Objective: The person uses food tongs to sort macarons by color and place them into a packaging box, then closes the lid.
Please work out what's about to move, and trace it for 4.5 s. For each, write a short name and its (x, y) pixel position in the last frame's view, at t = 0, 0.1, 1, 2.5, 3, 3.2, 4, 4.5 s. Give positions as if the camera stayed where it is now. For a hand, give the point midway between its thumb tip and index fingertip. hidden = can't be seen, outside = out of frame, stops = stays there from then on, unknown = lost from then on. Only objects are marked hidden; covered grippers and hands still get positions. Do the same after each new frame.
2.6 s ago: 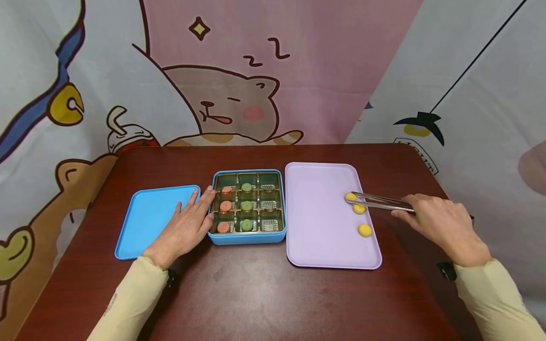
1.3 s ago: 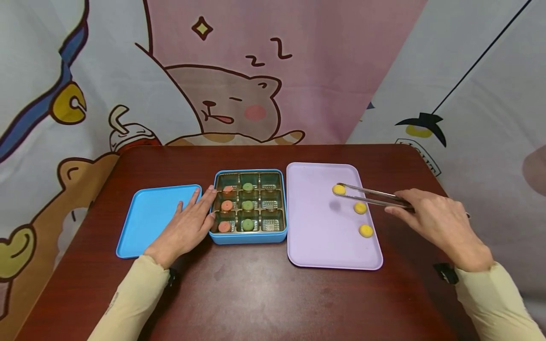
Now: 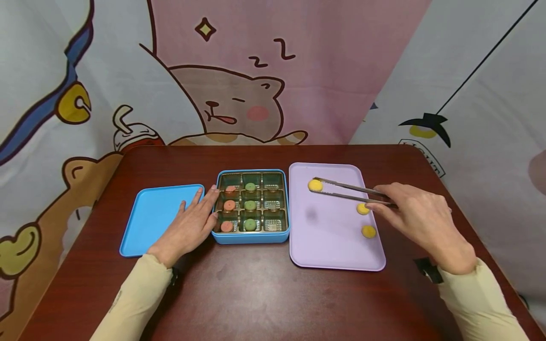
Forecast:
metal food tongs: (375, 197) (373, 197) (347, 206) (330, 212) (325, 211) (322, 210) (315, 210) (332, 210)
yellow macaron: (316, 186) (313, 186) (287, 201) (275, 219) (273, 221) (272, 221) (274, 224) (274, 226)
right hand: (378, 203) (375, 202) (350, 211) (332, 217) (328, 217) (326, 217) (320, 217) (335, 215)

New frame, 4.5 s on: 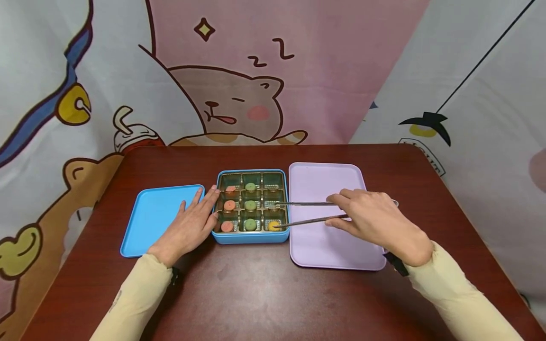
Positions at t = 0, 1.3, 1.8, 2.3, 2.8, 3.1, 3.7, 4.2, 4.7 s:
metal food tongs: (332, 209) (415, 218) (424, 218) (416, 217) (407, 218) (407, 219) (405, 215) (396, 209) (386, 205)
yellow macaron: hidden (362, 207) (362, 207) (356, 208) (348, 210) (348, 210) (345, 205) (335, 199) (325, 195)
right hand: (335, 215) (417, 221) (424, 221) (416, 223) (407, 224) (407, 225) (405, 222) (397, 216) (387, 211)

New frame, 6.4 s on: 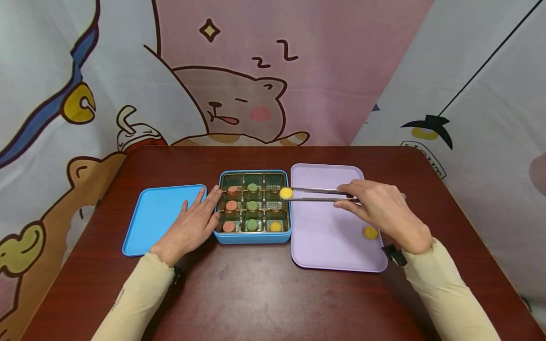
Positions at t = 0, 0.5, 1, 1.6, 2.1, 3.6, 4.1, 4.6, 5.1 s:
metal food tongs: (344, 196) (336, 195) (327, 195) (321, 194) (317, 193) (370, 205) (388, 213) (405, 221) (421, 232)
yellow macaron: (286, 193) (280, 194) (275, 199) (272, 201) (270, 203) (276, 205) stops
right hand: (344, 201) (336, 200) (328, 200) (323, 201) (319, 199) (373, 212) (390, 219) (410, 227) (424, 239)

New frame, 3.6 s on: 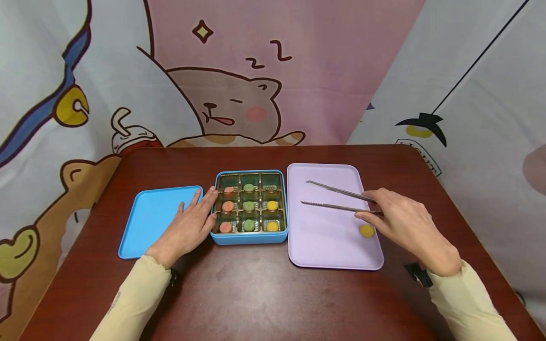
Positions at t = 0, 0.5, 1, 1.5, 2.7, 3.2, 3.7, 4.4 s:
metal food tongs: (365, 204) (383, 211) (400, 218) (416, 230) (433, 244) (417, 237) (401, 231) (402, 233)
yellow macaron: (366, 230) (366, 230) (366, 230) (366, 230) (366, 230) (354, 227) (342, 225) (342, 225)
right hand: (368, 210) (385, 217) (404, 224) (418, 236) (433, 248) (416, 243) (403, 236) (403, 239)

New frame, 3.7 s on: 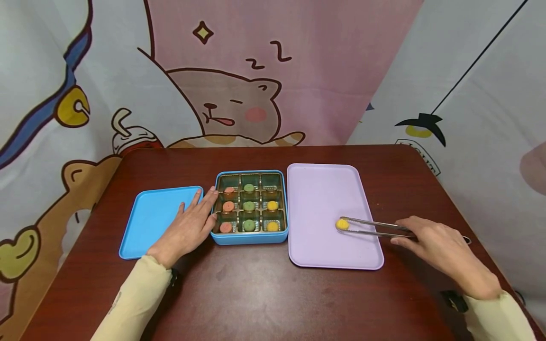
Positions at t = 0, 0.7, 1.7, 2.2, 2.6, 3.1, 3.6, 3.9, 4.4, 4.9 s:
metal food tongs: (401, 231) (402, 232) (403, 233) (403, 231) (400, 225) (394, 218) (387, 210) (381, 205) (373, 196) (361, 189)
yellow macaron: (342, 224) (342, 224) (343, 225) (342, 221) (340, 216) (333, 210) (327, 204) (321, 199) (313, 190) (303, 184)
right hand: (402, 236) (403, 239) (402, 239) (403, 235) (401, 230) (394, 224) (387, 218) (381, 211) (372, 202) (361, 194)

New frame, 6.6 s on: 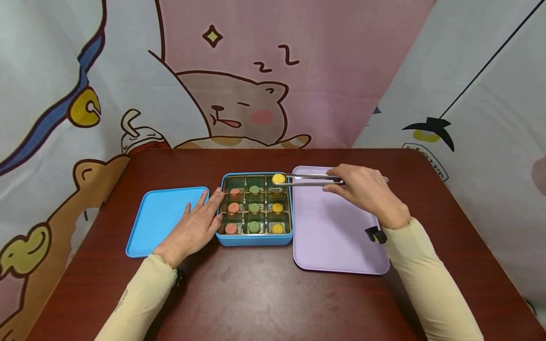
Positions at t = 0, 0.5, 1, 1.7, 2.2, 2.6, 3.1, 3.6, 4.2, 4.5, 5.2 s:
metal food tongs: (334, 180) (329, 181) (326, 181) (320, 178) (318, 178) (323, 181) (343, 186) (372, 195) (399, 207) (411, 213) (421, 220)
right hand: (333, 184) (328, 183) (325, 182) (323, 186) (321, 186) (323, 185) (345, 189) (378, 201) (407, 213) (418, 219) (432, 226)

